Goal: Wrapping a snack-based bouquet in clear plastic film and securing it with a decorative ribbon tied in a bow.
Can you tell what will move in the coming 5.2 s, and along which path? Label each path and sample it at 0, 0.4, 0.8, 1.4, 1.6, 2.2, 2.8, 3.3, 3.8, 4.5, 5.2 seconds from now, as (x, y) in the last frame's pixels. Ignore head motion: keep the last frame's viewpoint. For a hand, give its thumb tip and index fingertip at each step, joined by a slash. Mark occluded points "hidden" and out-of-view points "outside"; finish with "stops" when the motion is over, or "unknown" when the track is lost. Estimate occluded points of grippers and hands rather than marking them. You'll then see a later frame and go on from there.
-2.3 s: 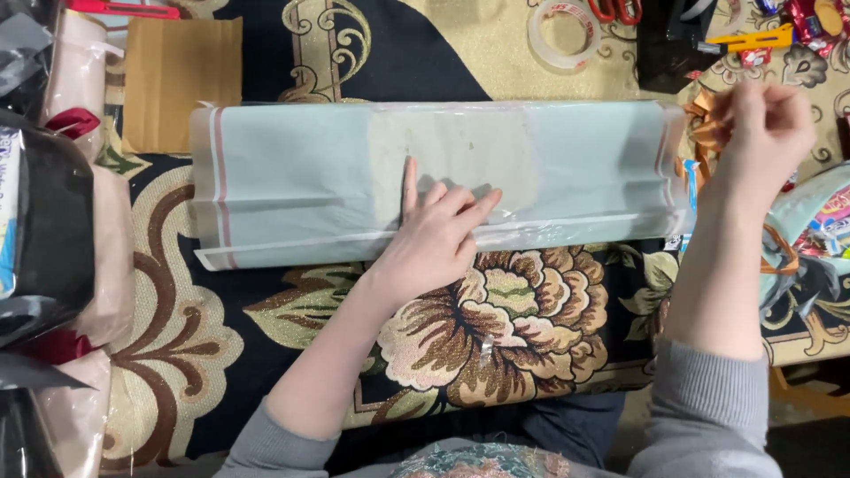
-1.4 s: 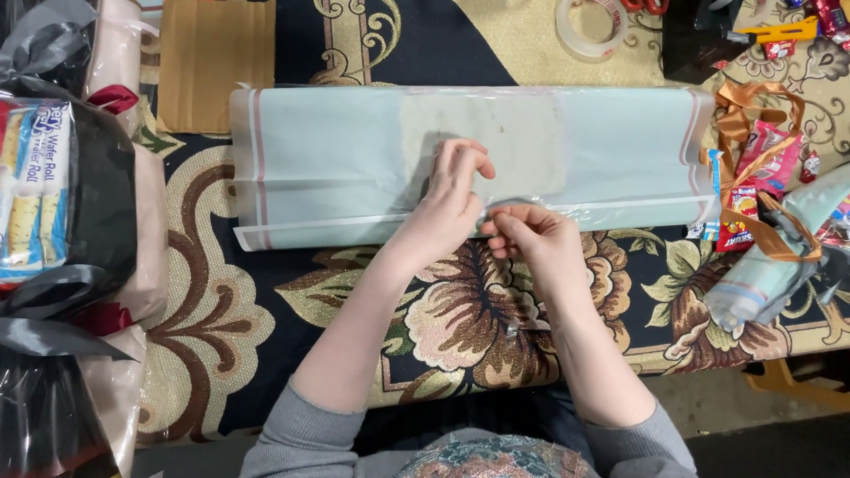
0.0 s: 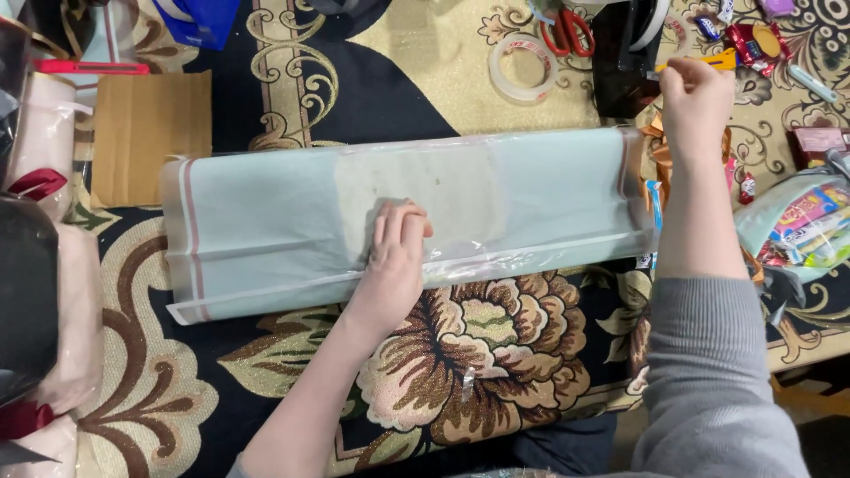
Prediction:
left hand: (400, 250)/(428, 238) (405, 251)/(431, 239) (407, 249)/(429, 240) (409, 238)/(424, 237) (399, 233)/(408, 229) (352, 270)/(352, 264) (345, 270)/(348, 257) (349, 270)/(353, 264) (350, 268)/(355, 267) (416, 258)/(387, 201) (393, 244)/(372, 195)
right hand: (670, 73)/(668, 60) (659, 58)/(661, 62) (656, 106)/(656, 109) (704, 99)/(698, 101) (593, 166)/(596, 168) (412, 271)/(403, 257) (372, 295)/(367, 277) (377, 286)/(372, 268) (402, 295)/(365, 268) (430, 233)/(470, 172) (438, 200)/(464, 147)

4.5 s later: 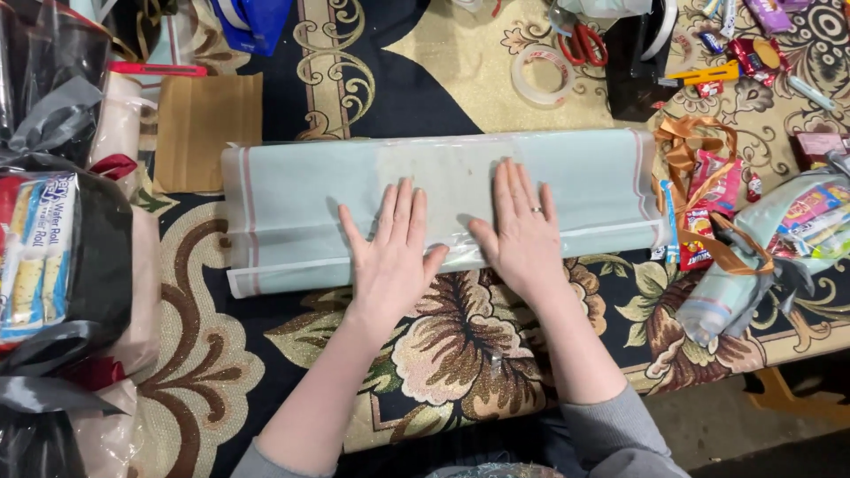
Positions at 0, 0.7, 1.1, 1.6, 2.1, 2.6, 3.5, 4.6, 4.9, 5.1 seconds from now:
mint-green wrapped snack bouquet: (452, 204) (451, 206) (452, 203) (459, 204) (483, 193) (554, 237) (550, 260) (515, 240) stops
orange satin ribbon: (683, 143) (683, 143) (683, 143) (683, 143) (683, 143) (683, 143) (683, 143) (636, 232) (456, 221) (413, 215)
orange satin ribbon: hidden hidden hidden hidden hidden hidden hidden (761, 201) (652, 200) (614, 190)
left hand: (449, 243)/(423, 190) (429, 229)/(412, 184) (435, 182)/(414, 140) (411, 306)/(420, 303) (404, 234)/(420, 208) (495, 208)/(485, 178) (515, 222)/(496, 183) (517, 262)/(567, 232) (413, 188)/(441, 189) (392, 208)/(422, 167)
right hand: (464, 219)/(497, 166) (469, 190)/(492, 144) (473, 187)/(493, 141) (484, 258)/(473, 226) (533, 201)/(510, 177) (627, 256)/(604, 226) (644, 229)/(648, 215) (578, 266)/(563, 263) (604, 252)/(587, 246) (617, 217)/(612, 207)

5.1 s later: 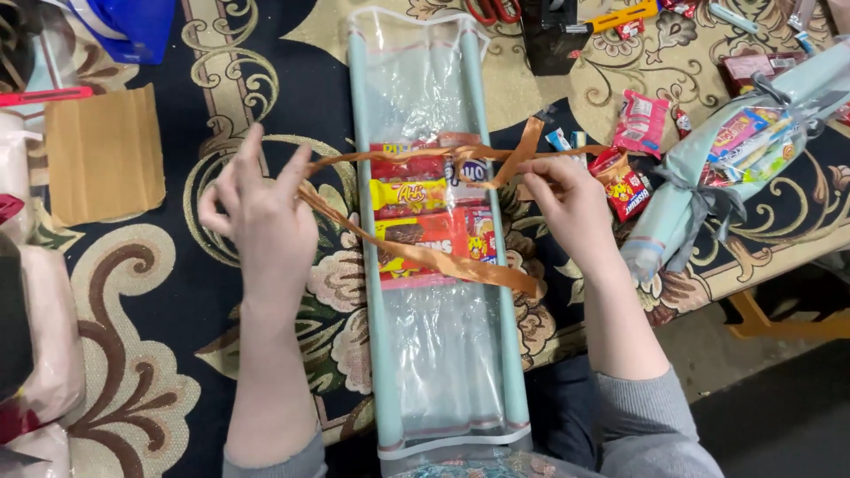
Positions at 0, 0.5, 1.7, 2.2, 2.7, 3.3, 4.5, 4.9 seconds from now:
mint-green wrapped snack bouquet: (432, 219) (432, 219) (432, 219) (432, 219) (432, 219) (432, 219) (428, 213) (482, 164)
orange satin ribbon: (325, 206) (332, 213) (359, 233) (444, 150) (518, 127) (426, 128) (227, 234) (306, 228)
orange satin ribbon: (521, 149) (572, 192) (564, 167) (549, 167) (577, 195) (551, 174) (561, 160) (561, 160)
pink snack packet: (641, 123) (641, 123) (644, 106) (638, 122) stops
red biscuit packet: (620, 183) (620, 183) (592, 170) (598, 178) (605, 188) stops
left hand: (285, 202)/(307, 155) (442, 201)/(447, 184) (454, 239)/(461, 228) (405, 166)/(420, 141) (366, 133)/(385, 118) (275, 187)/(297, 168) (345, 236)/(342, 227) (419, 237)/(433, 228)
right hand: (528, 176)/(522, 167) (454, 187)/(450, 186) (603, 143)/(606, 117) (480, 147)/(473, 131) (691, 25)/(712, 122) (672, 33)/(642, 57) (457, 154)/(480, 153) (533, 117)/(535, 126)

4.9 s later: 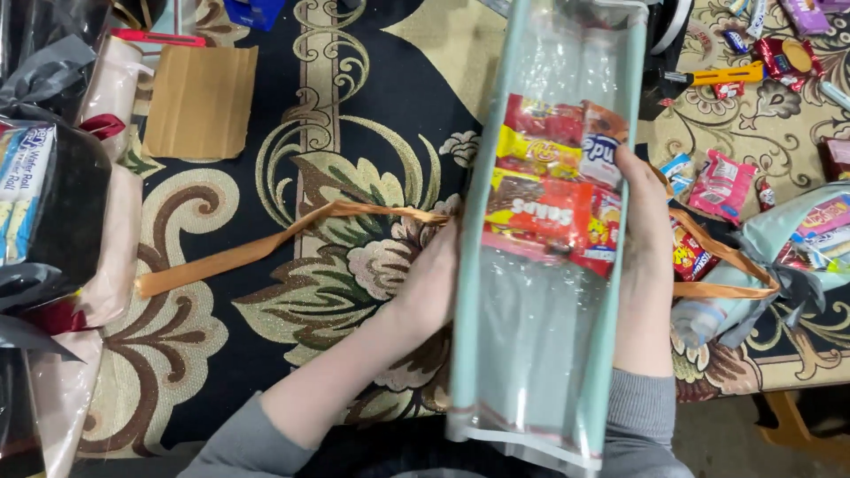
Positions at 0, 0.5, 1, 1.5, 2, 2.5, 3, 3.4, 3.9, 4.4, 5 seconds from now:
mint-green wrapped snack bouquet: (551, 189) (502, 188) (495, 196) (494, 190) (494, 190) (494, 190) (494, 190) (494, 190) (491, 192) (493, 192) (494, 183)
orange satin ribbon: (365, 210) (383, 251) (380, 252) (561, 279) (392, 243) (391, 245) (565, 253) (500, 287) (460, 320) (455, 315) (455, 315)
left hand: (477, 244)/(489, 238) (571, 379)/(571, 335) outside (381, 256)/(381, 245) (341, 218)/(343, 235) (291, 192)/(272, 217) (551, 222)/(582, 201) (429, 228)/(463, 226) (411, 253)/(411, 246) (418, 269)/(412, 249) (420, 277)/(406, 248)
right hand: (614, 154)/(611, 164) (567, 153)/(573, 166) (561, 169)/(555, 179) (617, 279)/(623, 270) (574, 289)/(579, 290) (692, 297)/(698, 306) (537, 251)/(530, 220) (500, 305)/(474, 272) (539, 291)/(539, 280) (517, 288)/(536, 289) (526, 291)/(539, 287)

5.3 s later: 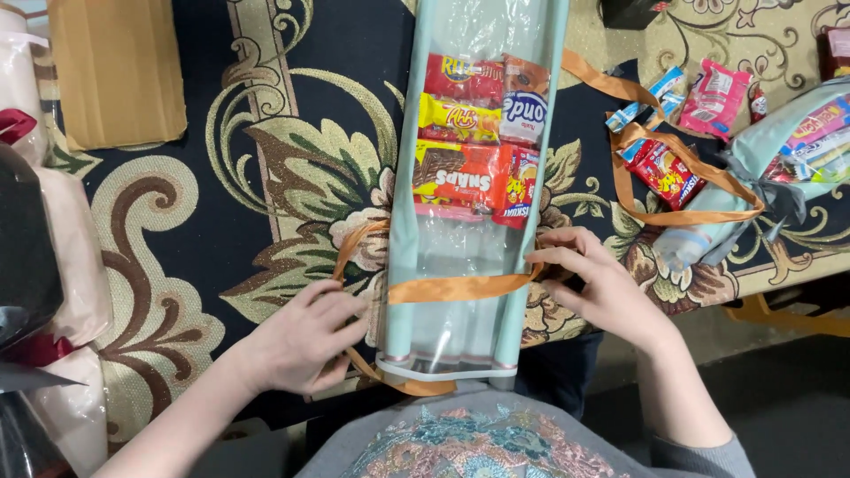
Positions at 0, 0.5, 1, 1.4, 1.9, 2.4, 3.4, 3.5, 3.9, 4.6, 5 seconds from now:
orange satin ribbon: (458, 287) (511, 232) (566, 177) (511, 174) (486, 220) (503, 212) (475, 232) (474, 232) (471, 233) (469, 239) (469, 231)
left hand: (351, 357)/(368, 326) (306, 205)/(310, 182) (535, 206)/(535, 226) (534, 189)/(491, 219) (509, 221)/(510, 231) (459, 215)/(494, 224) (402, 235)/(419, 226) (408, 238)/(417, 223) (416, 247)/(420, 216) (416, 261)/(427, 216) (403, 230)/(417, 208)
right hand: (544, 286)/(530, 262) (573, 242)/(556, 218) (589, 207)/(604, 165) (549, 199)/(545, 181) (508, 232)/(498, 198) (570, 204)/(565, 184) (536, 252)/(537, 232) (532, 254)/(534, 234) (528, 251)/(531, 232) (522, 258)/(515, 233) (542, 240)/(532, 224)

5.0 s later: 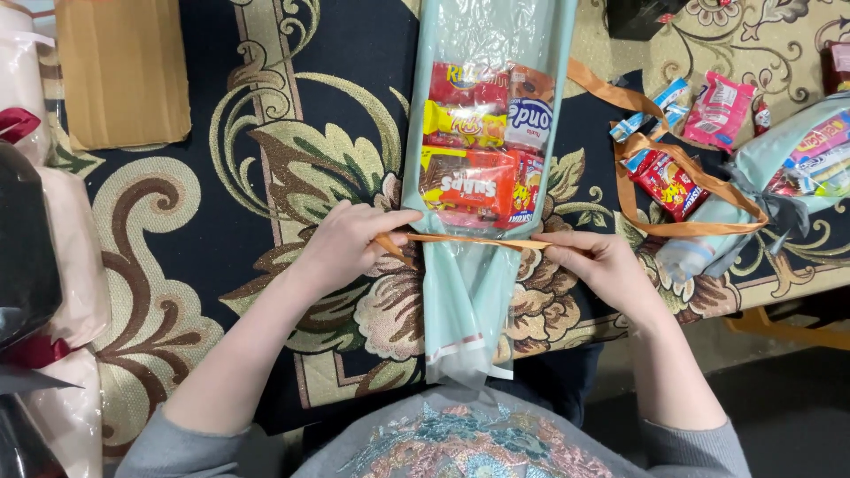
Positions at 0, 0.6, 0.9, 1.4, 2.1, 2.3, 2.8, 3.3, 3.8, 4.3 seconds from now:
left hand: (405, 239)/(419, 217) (424, 246)/(421, 238) (425, 231)/(410, 245) (362, 204)/(374, 179) (423, 247)/(419, 235) (421, 237)/(427, 235) (387, 225)/(391, 236) (363, 219)/(369, 228) (347, 215)/(355, 225) (357, 213)/(357, 232)
right hand: (545, 251)/(534, 234) (549, 250)/(553, 236) (523, 250)/(522, 240) (525, 246)/(523, 244) (528, 244)/(525, 241) (530, 241)/(520, 237) (542, 250)/(537, 249) (565, 257)/(562, 260) (576, 259)/(573, 260) (592, 260)/(594, 271)

